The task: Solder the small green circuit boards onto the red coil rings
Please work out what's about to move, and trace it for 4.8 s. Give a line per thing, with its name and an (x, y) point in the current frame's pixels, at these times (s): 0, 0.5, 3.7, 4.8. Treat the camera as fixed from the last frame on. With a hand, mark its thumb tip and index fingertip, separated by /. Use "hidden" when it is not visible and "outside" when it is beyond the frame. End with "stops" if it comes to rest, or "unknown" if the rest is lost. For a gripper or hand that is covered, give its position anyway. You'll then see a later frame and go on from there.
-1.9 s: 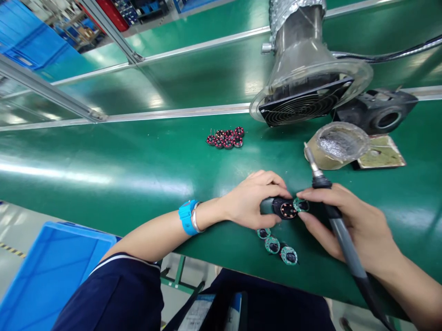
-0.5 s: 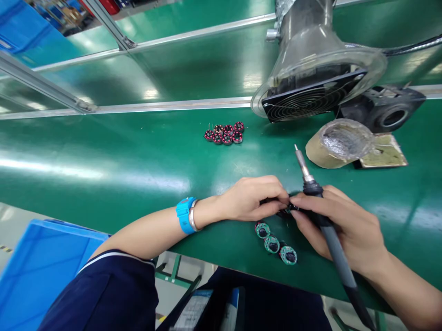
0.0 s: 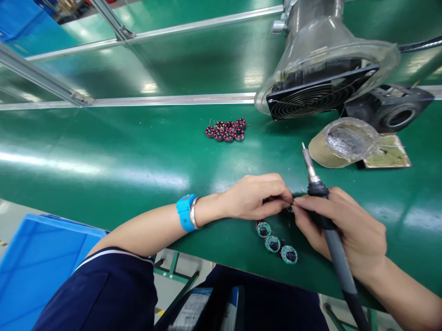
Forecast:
black and grey soldering iron: (331, 234) (374, 242) hidden (335, 224)
left hand: (285, 203)/(289, 206) (279, 201)/(280, 203) (279, 204)/(278, 203) (283, 207)/(286, 209)
right hand: (300, 210)/(297, 203) (331, 218)/(332, 194) unknown

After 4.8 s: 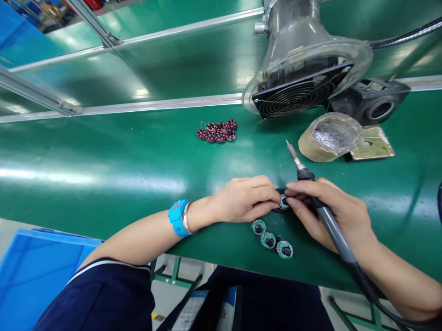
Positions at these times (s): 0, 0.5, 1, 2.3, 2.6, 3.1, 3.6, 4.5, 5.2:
black and grey soldering iron: (325, 216) (323, 225) (320, 225) (360, 232) (355, 232) (354, 231) (353, 231) (374, 225) (382, 222)
left hand: (276, 204)/(279, 205) (277, 203)/(276, 203) (275, 203)/(276, 204) (272, 201)/(273, 204) (273, 201)/(272, 203) (272, 201)/(272, 203) (272, 201)/(273, 203) (272, 200)/(271, 203) (288, 211)/(279, 194)
right hand: (293, 201)/(288, 187) (295, 205)/(282, 196) (294, 206)/(281, 195) (334, 224)/(323, 215) (334, 225)/(322, 217) unknown

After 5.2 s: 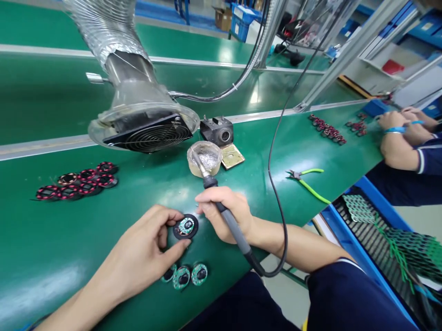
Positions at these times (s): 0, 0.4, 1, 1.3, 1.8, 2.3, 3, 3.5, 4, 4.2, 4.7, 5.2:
black and grey soldering iron: (227, 216) (215, 220) (210, 227) (211, 240) (207, 243) (208, 232) (215, 233) (216, 231) (216, 222) (216, 218) (209, 228) (210, 228)
small round green circuit board: (186, 226) (185, 228) (185, 227) (182, 229) (176, 234) (185, 230) (185, 231) (185, 230) (185, 231) (185, 230) (181, 233) (181, 233)
round black holder fixture: (186, 228) (183, 231) (183, 228) (182, 226) (179, 227) (181, 227) (182, 227) (181, 227) (181, 228) (181, 229) (176, 233) (175, 236)
left hand: (190, 238)/(183, 224) (188, 233)/(189, 221) (185, 234)/(179, 242) (185, 238)/(181, 239) (172, 241)/(175, 241) (173, 239)/(174, 242) (173, 240)/(175, 241) (172, 240)/(175, 241) (173, 241)/(174, 241) (172, 238)/(175, 240) (167, 239)/(181, 230) (157, 239)/(173, 231)
right hand: (205, 206)/(198, 202) (194, 219)/(186, 210) (191, 228)/(178, 224) (194, 234)/(170, 235) (190, 235)/(166, 236) (205, 231)/(177, 216) (210, 232)/(196, 234) (211, 233)/(199, 233) unknown

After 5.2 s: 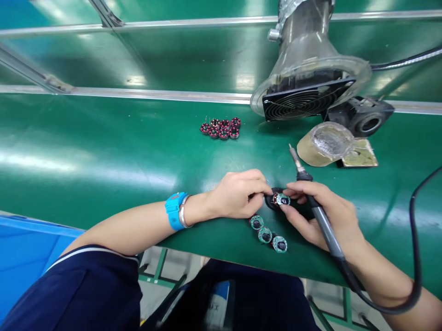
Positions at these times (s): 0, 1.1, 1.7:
black and grey soldering iron: (318, 213) hidden outside
round black holder fixture: (274, 199) (277, 202) (282, 204)
left hand: (261, 192)/(272, 194) (271, 212)/(296, 195) (279, 207)/(293, 202)

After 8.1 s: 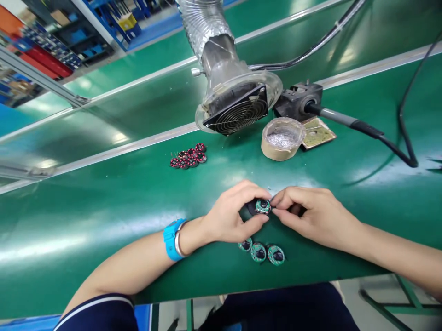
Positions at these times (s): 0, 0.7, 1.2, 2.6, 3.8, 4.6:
right hand: (279, 210)/(283, 217) (280, 208)/(287, 219) (286, 203)/(294, 202) (282, 201)/(276, 187) (282, 203)/(274, 188) (280, 203)/(275, 202)

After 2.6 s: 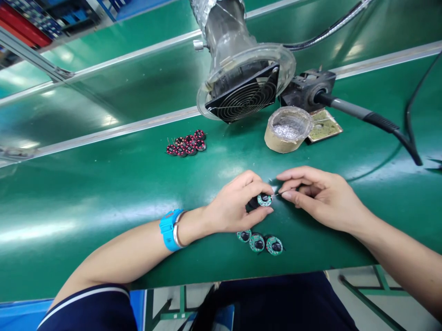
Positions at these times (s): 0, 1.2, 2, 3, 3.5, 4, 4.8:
left hand: (273, 211)/(275, 197) (274, 211)/(277, 193) (273, 212)/(275, 191) (270, 210)/(271, 187) (270, 210)/(269, 186) (274, 224)/(270, 190) (274, 215)/(280, 195)
right hand: (284, 193)/(277, 179) (283, 195)/(278, 179) (282, 195)/(277, 193) (276, 196)/(270, 196) (277, 202)/(268, 204) (283, 202)/(268, 197) (298, 236)/(288, 225)

